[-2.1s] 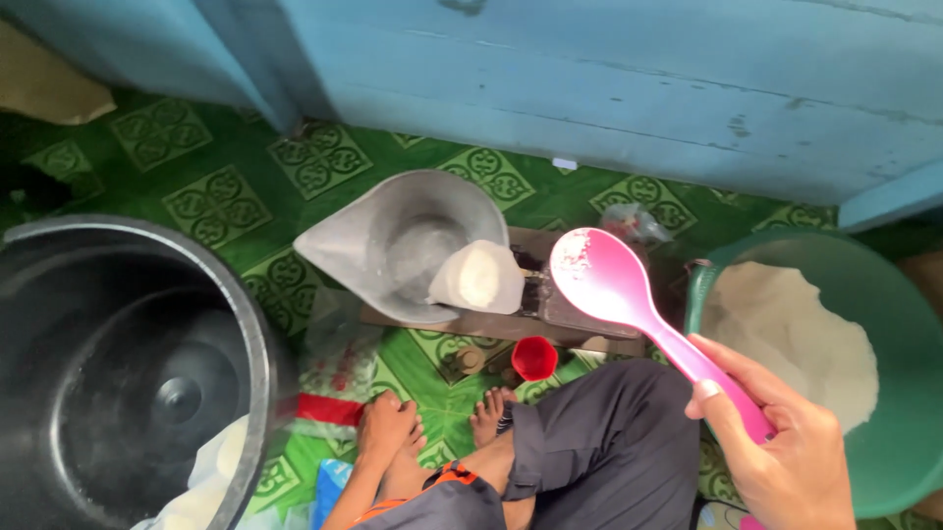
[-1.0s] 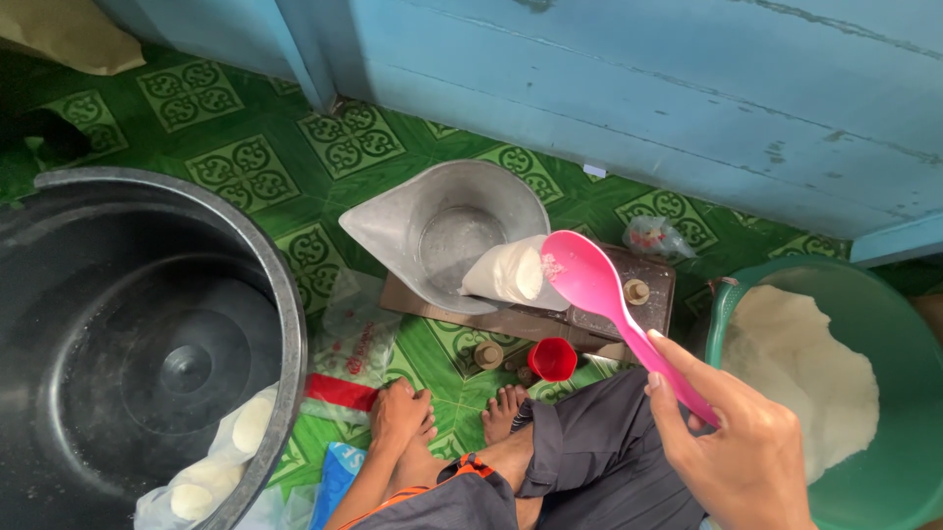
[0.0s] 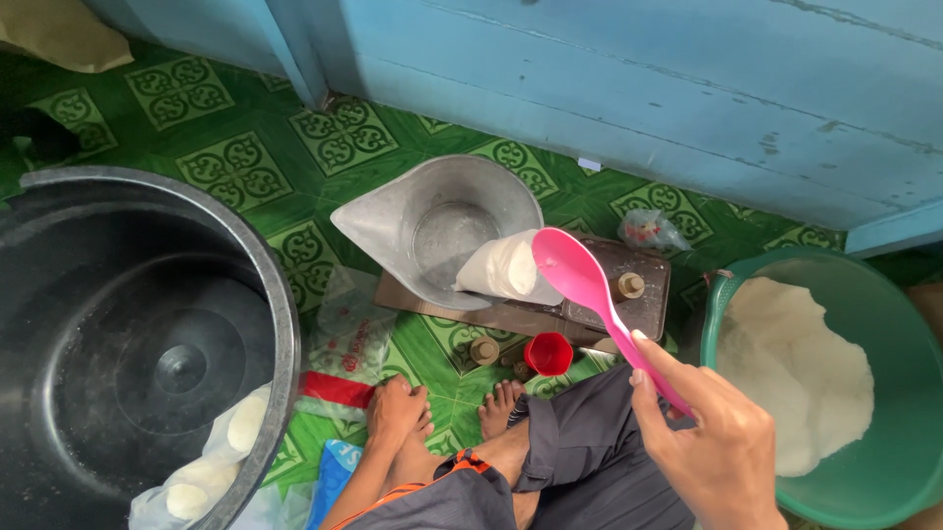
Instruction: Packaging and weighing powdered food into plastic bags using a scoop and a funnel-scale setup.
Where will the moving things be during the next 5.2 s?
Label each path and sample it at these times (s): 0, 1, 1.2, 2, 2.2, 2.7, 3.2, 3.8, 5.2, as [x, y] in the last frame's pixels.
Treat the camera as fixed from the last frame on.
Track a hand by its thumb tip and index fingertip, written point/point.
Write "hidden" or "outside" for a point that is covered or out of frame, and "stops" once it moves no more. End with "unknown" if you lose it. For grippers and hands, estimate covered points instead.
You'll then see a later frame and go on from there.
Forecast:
pink plastic spoon: [604, 305] [689, 307] [728, 316] [807, 371] [783, 370] [762, 355] [798, 365] [824, 368] [616, 326]
left hand: [418, 389]/[409, 399] [422, 387]/[411, 395] [423, 387]/[413, 394] [420, 387]/[415, 385] [409, 390]/[405, 386] [399, 382]/[411, 380] [397, 382]/[408, 377] [399, 380]/[393, 376] [405, 402]/[398, 411]
right hand: [649, 382]/[645, 339] [726, 375]/[727, 334] [773, 383]/[758, 344] [814, 423]/[810, 393] [788, 409]/[782, 382] [767, 385]/[759, 363] [802, 415]/[798, 385] [834, 431]/[829, 395] [661, 398]/[665, 353]

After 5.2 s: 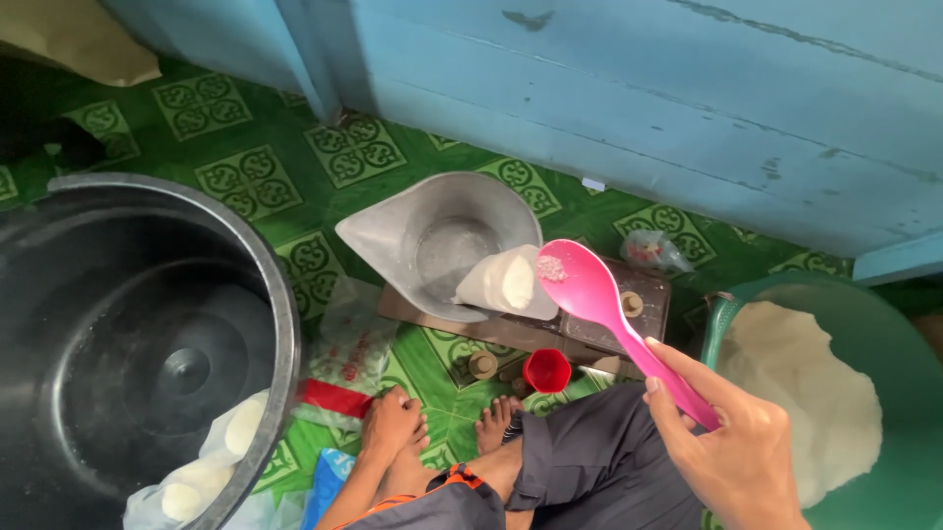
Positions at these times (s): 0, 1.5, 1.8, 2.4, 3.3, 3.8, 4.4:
pink plastic spoon: [616, 321] [647, 313] [732, 341] [782, 434] [749, 368] [731, 386] [731, 386]
left hand: [411, 402]/[405, 411] [418, 396]/[410, 402] [420, 395]/[413, 396] [417, 389]/[408, 384] [406, 387]/[398, 386] [418, 402]/[414, 399] [413, 410]/[408, 414]
right hand: [659, 392]/[663, 348] [702, 384]/[696, 340] [792, 413]/[778, 371] [818, 474]/[811, 435] [768, 377]/[754, 364] [759, 394]/[794, 389] [563, 337]/[578, 278]

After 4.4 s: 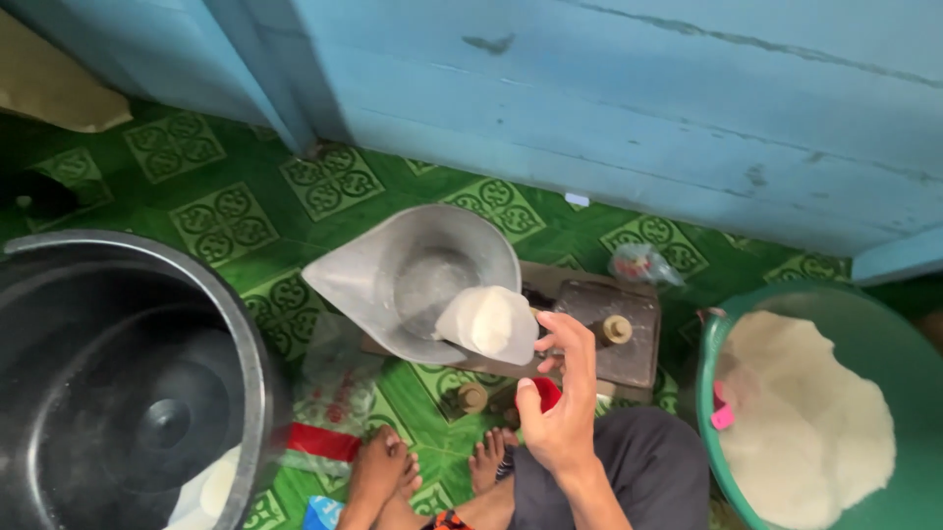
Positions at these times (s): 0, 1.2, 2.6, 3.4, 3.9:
small plastic bag of white powder: [488, 322] [460, 314] [183, 464] [54, 459] [205, 396]
left hand: [397, 446]/[393, 449] [395, 445]/[391, 448] outside outside [143, 411]/[150, 415]
right hand: [529, 384]/[539, 322] [485, 326]/[486, 312] [205, 474]/[157, 480] [409, 457]/[409, 457] [387, 448]/[393, 445]

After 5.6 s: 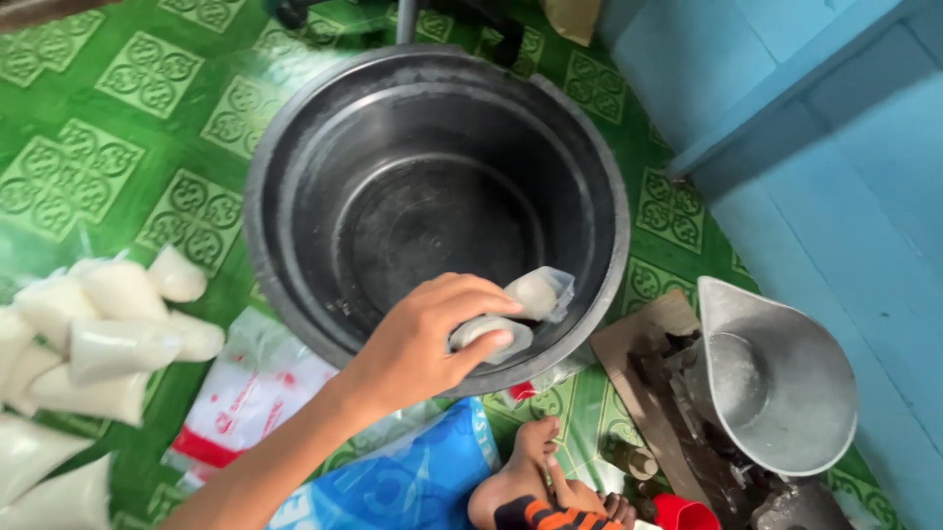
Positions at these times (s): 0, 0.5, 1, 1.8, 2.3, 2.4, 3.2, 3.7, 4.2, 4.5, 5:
empty clear plastic bag: hidden [379, 439] [379, 439] [401, 480] outside outside outside outside outside outside outside
left hand: [501, 343]/[514, 315] [304, 425]/[308, 417] [370, 447]/[362, 431] [378, 517]/[384, 511] outside outside outside outside outside outside outside

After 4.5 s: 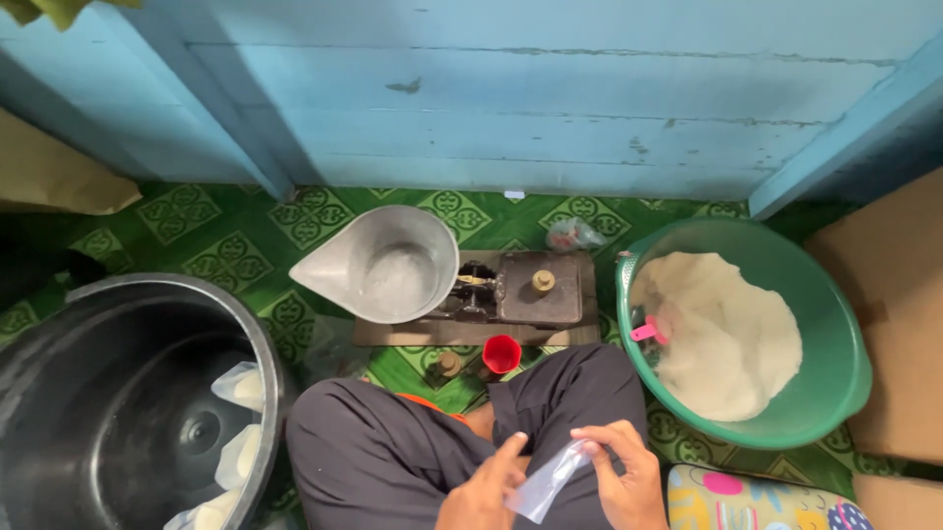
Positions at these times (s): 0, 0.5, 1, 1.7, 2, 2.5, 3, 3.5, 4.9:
empty clear plastic bag: [550, 480] [515, 431] [548, 391] [587, 365] [583, 371] [594, 377] [596, 359] [589, 354] [589, 363]
left hand: [516, 498]/[518, 442] [469, 422]/[470, 400] [499, 383]/[510, 388] [593, 408]/[587, 402] [596, 414]/[583, 404] [616, 409]/[592, 366] [577, 375]/[568, 359] [584, 387]/[598, 385] [578, 380]/[595, 351]
right hand: [585, 448]/[575, 438] [575, 438]/[563, 426] [614, 408]/[596, 380] [610, 389]/[603, 377] [605, 390]/[601, 389] [613, 379]/[611, 382] [620, 370]/[617, 370] [633, 372]/[626, 378] [645, 347]/[632, 344]

